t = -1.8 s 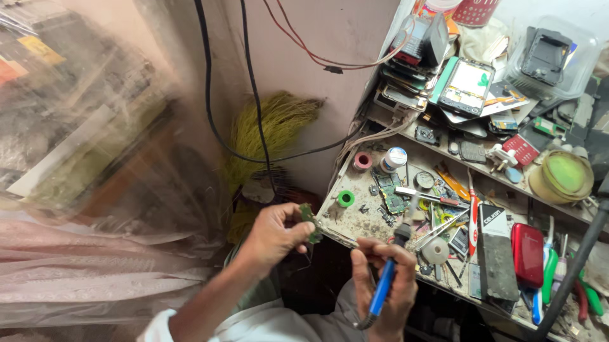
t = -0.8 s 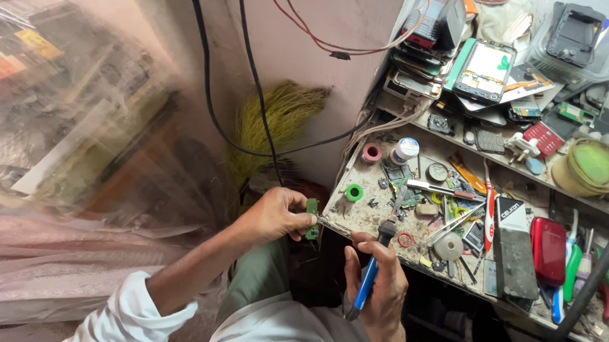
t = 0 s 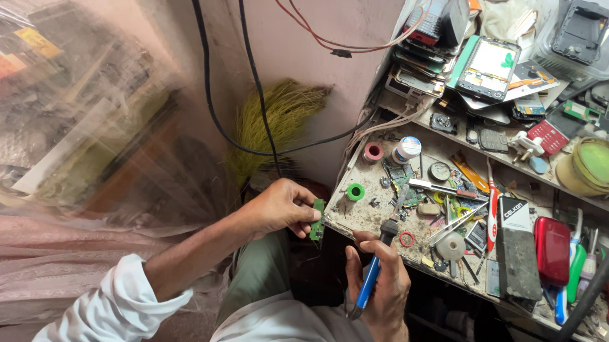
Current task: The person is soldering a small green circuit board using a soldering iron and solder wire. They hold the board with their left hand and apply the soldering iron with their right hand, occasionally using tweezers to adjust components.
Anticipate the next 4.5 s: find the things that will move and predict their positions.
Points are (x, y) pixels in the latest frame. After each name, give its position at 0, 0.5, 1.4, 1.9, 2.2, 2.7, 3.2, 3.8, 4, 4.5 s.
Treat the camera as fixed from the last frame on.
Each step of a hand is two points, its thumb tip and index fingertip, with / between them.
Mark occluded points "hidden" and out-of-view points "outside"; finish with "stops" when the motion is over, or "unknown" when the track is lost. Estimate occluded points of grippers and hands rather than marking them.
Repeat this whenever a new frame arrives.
blue-handled soldering iron: (380, 250) (360, 249) (483, 214) (505, 198) (605, 210) (518, 192) (509, 196) (518, 196) stops
silver and red blade cutter: (444, 189) (444, 189) (467, 196) (513, 196) (582, 210) (498, 187) (485, 190) (496, 189) stops
left hand: (320, 215)/(322, 216) (320, 212)/(316, 203) (322, 216)/(320, 206) stops
right hand: (350, 249)/(369, 243) (339, 246)/(349, 242) (477, 215)/(476, 208) (484, 197)/(497, 182) (562, 207)/(581, 200) (486, 183)/(495, 178) (477, 183)/(483, 184) (489, 182)/(495, 184) (486, 184)/(493, 185) (490, 185)/(498, 187)

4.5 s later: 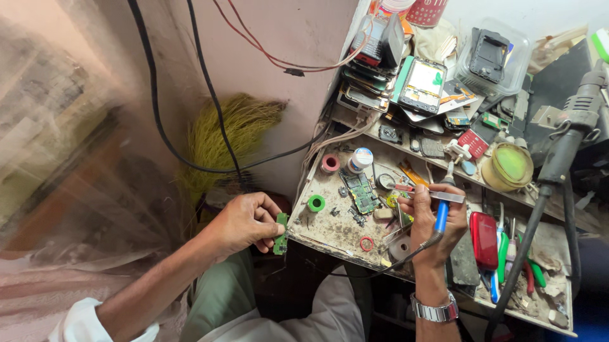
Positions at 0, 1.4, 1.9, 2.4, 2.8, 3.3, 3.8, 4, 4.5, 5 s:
blue-handled soldering iron: (445, 195) (425, 191) (433, 192) (433, 191) (438, 193) (437, 192) (442, 193) (447, 197) (440, 258) (324, 295)
silver and red blade cutter: (427, 192) (407, 187) (414, 188) (414, 187) (419, 188) (417, 188) (423, 188) (426, 192) (412, 246) (294, 286)
right hand: (422, 185)/(429, 187) (400, 182)/(410, 182) (407, 182)/(418, 182) (408, 181)/(415, 182) (414, 181)/(421, 182) (411, 182)/(419, 182) (418, 183)/(426, 183) (421, 185)/(430, 185) (407, 246)/(425, 242) (294, 304)/(300, 295)

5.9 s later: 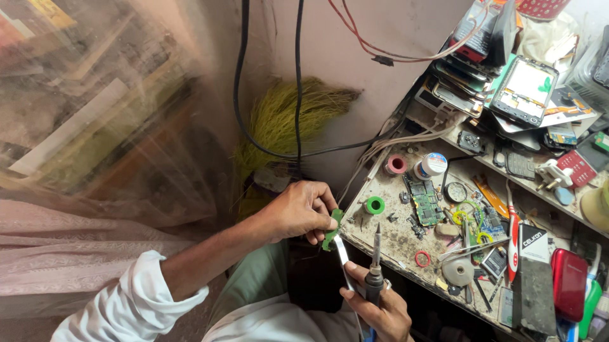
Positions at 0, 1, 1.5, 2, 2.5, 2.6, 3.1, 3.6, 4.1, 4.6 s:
blue-handled soldering iron: (373, 297) (376, 298) (374, 298) (375, 290) (376, 290) (377, 288) (484, 337) outside (534, 253) (451, 285)
silver and red blade cutter: (350, 285) (353, 286) (352, 287) (353, 280) (355, 282) (355, 280) (447, 309) (560, 288) (508, 262) (500, 271)
right hand: (341, 301)/(345, 292) (344, 300)/(349, 294) (344, 303)/(349, 295) (346, 298)/(348, 287) (347, 299)/(349, 288) (347, 297)/(349, 285) (445, 316)/(458, 311) (553, 291)/outside (502, 261)/(526, 237) (445, 280)/(453, 257)

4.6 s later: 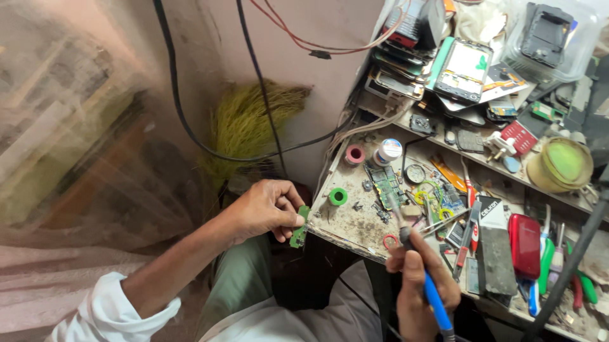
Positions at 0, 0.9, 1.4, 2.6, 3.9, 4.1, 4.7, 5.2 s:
blue-handled soldering iron: (417, 258) (430, 296) (426, 294) (363, 265) (371, 265) (380, 270) (376, 253) (371, 248)
right hand: (411, 255)/(416, 232) (427, 285)/(425, 282) (422, 283)/(422, 277) (353, 257)/(355, 245) (363, 258)/(366, 246) (376, 259)/(378, 249) (366, 238)/(372, 227) (361, 236)/(368, 225)

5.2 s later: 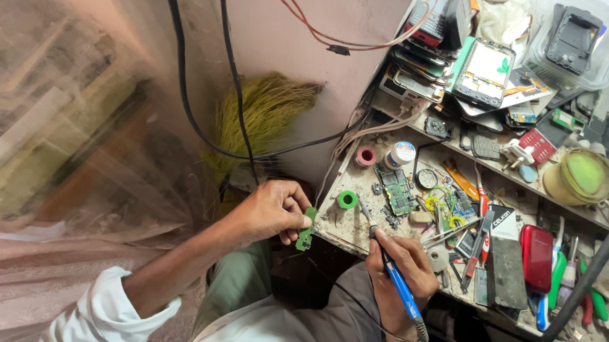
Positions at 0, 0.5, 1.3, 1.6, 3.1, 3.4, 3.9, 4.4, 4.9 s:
blue-handled soldering iron: (384, 256) (387, 284) (365, 284) (374, 284) (376, 284) (371, 283) (369, 284) (397, 275) (384, 271)
right hand: (374, 242)/(382, 231) (379, 277)/(384, 264) (355, 275)/(357, 262) (363, 276)/(365, 263) (364, 276)/(366, 264) (360, 276)/(363, 264) (359, 277)/(362, 263) (389, 261)/(395, 251) (375, 257)/(383, 245)

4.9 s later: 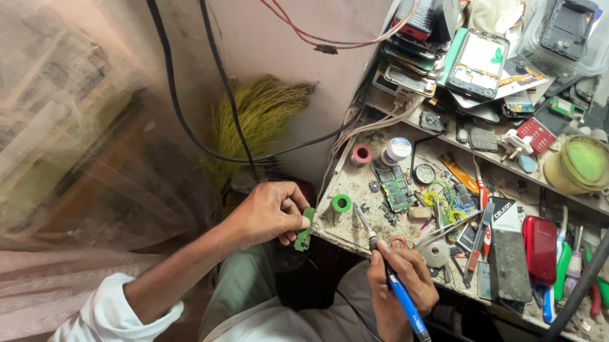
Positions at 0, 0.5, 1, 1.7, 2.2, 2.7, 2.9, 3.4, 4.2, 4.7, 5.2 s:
blue-handled soldering iron: (385, 267) (380, 286) (366, 284) (366, 286) (373, 279) (368, 277) (366, 277) (368, 277) (374, 274) stops
right hand: (376, 253)/(383, 241) (369, 273)/(374, 262) (355, 278)/(358, 266) (354, 278)/(358, 267) (360, 272)/(363, 259) (356, 269)/(357, 256) (355, 268)/(356, 257) (357, 267)/(360, 256) (365, 268)/(367, 255) (360, 268)/(363, 254) (364, 267)/(368, 253)

